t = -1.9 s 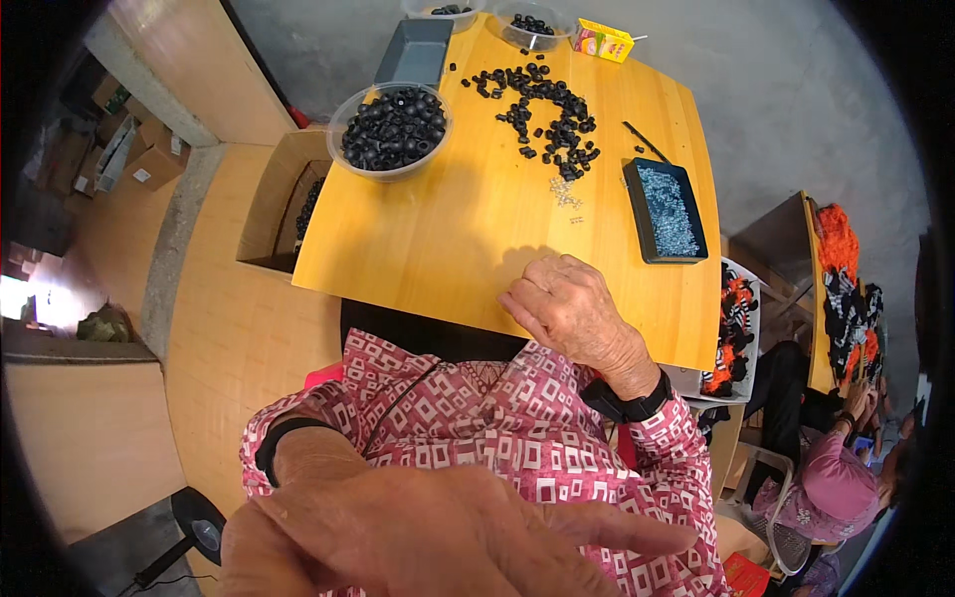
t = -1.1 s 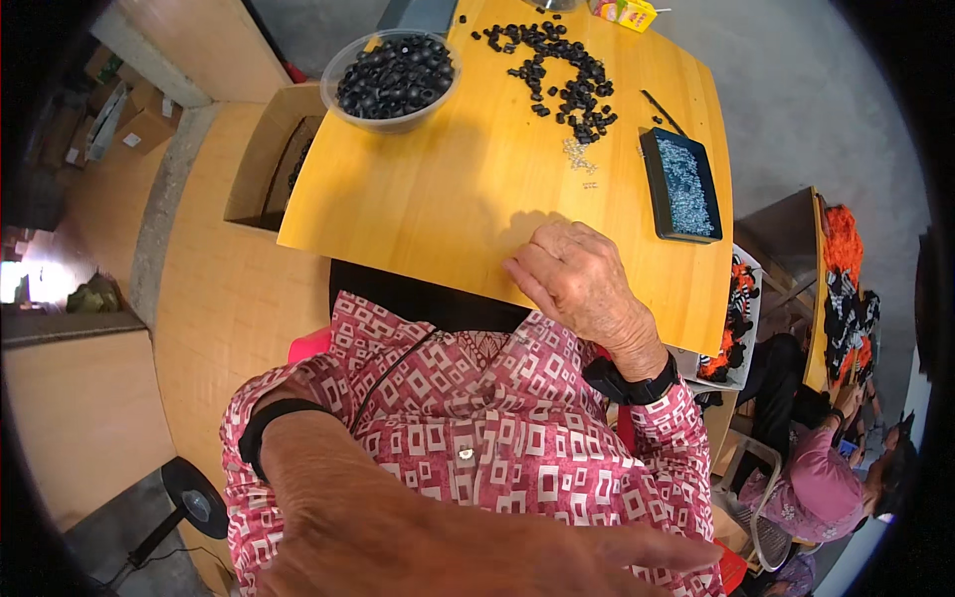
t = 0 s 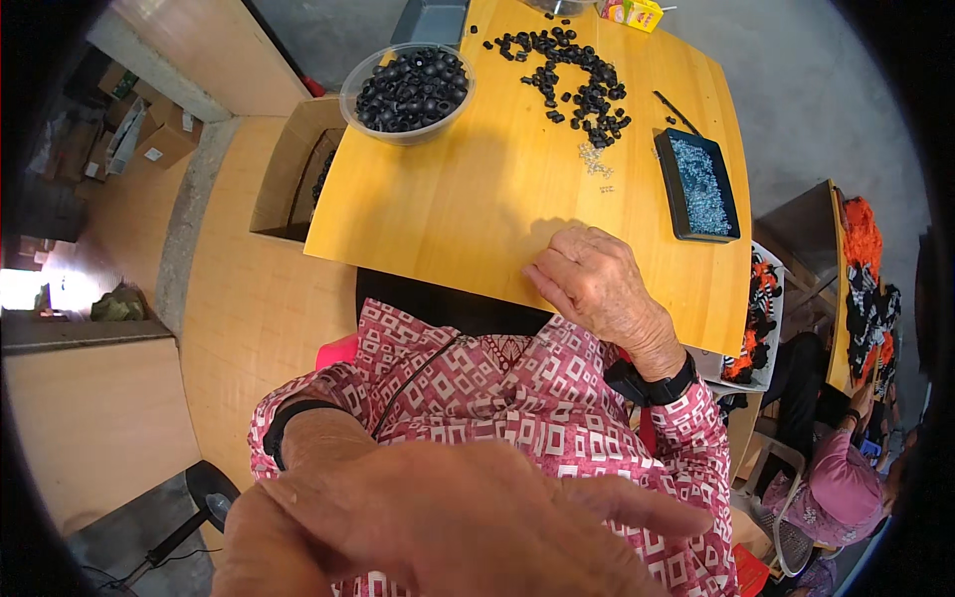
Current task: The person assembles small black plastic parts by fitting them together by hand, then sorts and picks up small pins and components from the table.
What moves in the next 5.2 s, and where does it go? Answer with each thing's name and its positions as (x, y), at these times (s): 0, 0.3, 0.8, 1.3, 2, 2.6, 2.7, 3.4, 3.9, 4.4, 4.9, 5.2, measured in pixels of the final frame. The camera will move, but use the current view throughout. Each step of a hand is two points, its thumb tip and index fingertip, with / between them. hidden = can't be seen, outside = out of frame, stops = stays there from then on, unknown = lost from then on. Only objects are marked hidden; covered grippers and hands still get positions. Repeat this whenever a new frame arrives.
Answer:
small black plastic plug: (670, 119) (670, 119) (670, 119) (670, 119) (670, 119) (670, 119) (670, 119) (647, 88) (627, 64) hidden hidden hidden
left hand: (230, 505)/(779, 448) (612, 503)/(780, 482) outside/(823, 565) (734, 552)/(788, 503) (552, 366)/(566, 352) (513, 256)/(524, 267) (508, 253)/(524, 259) (490, 248)/(503, 253) (493, 247)/(507, 252) stops
right hand: (542, 278)/(557, 274) (539, 286)/(556, 286) (531, 276)/(547, 275) (541, 280)/(553, 277) (553, 282)/(568, 277) (622, 224)/(627, 212) (654, 202)/(659, 190) (668, 114)/(672, 113) (622, 71)/(618, 70) (610, 62)/(609, 66) (549, 65)/(549, 62) (579, 62)/(576, 59)

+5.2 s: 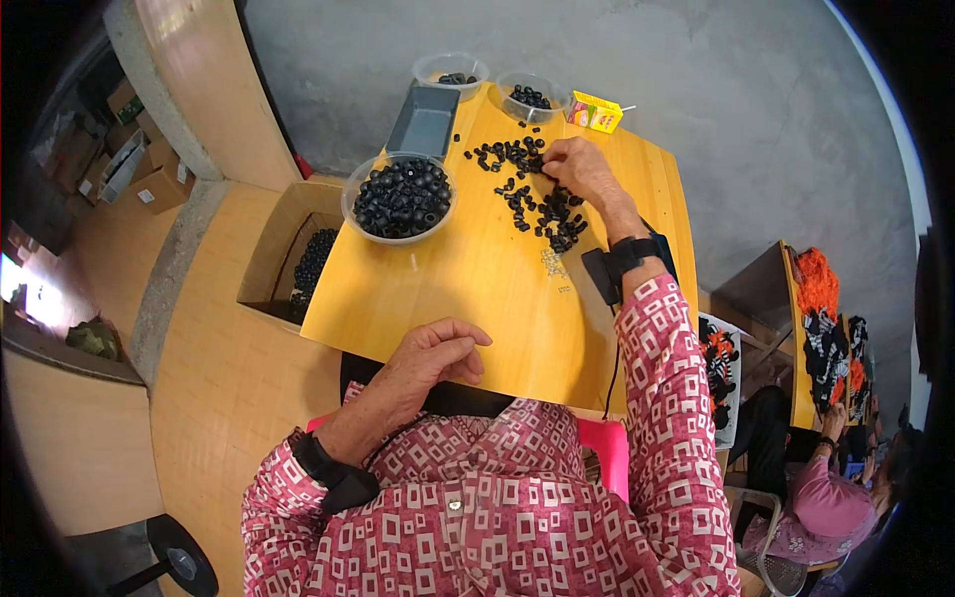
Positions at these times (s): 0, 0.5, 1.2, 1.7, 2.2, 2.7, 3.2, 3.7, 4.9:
left hand: (470, 338)/(485, 344) (470, 339)/(483, 343) (470, 339)/(482, 341) (462, 332)/(474, 334) (466, 337)/(476, 340) (476, 313)/(486, 318) (492, 285)/(504, 288) stops
right hand: (547, 170)/(544, 167) (575, 169)/(575, 166) (577, 193)/(576, 188) (562, 203)/(560, 197) (565, 212)/(566, 203) (564, 203)/(566, 196) (564, 203)/(564, 194) (555, 205)/(554, 195) (583, 259)/(578, 249)

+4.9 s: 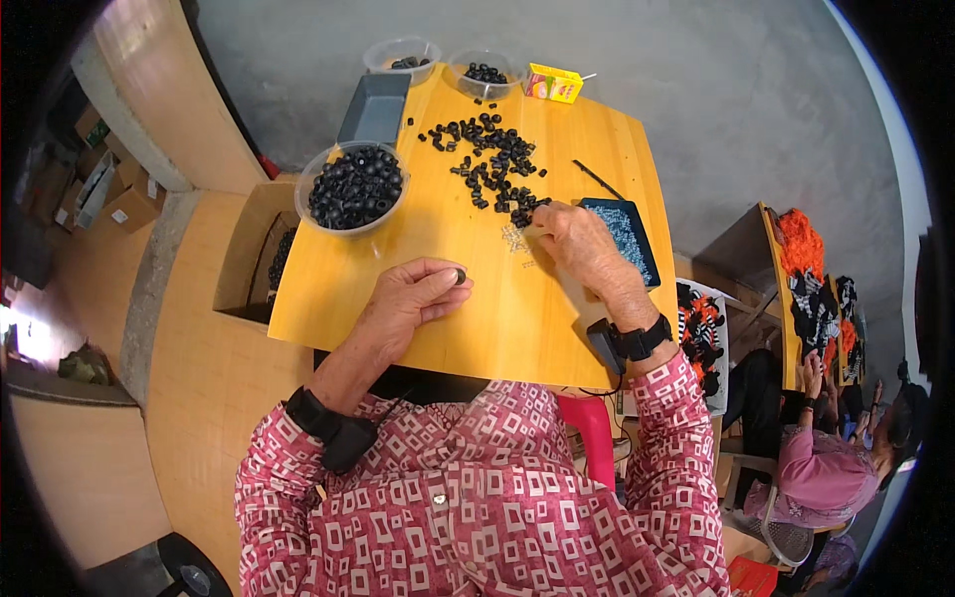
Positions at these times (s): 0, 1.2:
small black plastic plug: (545, 201) (549, 228)
left hand: (449, 274)/(458, 272) (454, 285)/(470, 288)
right hand: (548, 235)/(543, 225) (532, 270)/(537, 267)

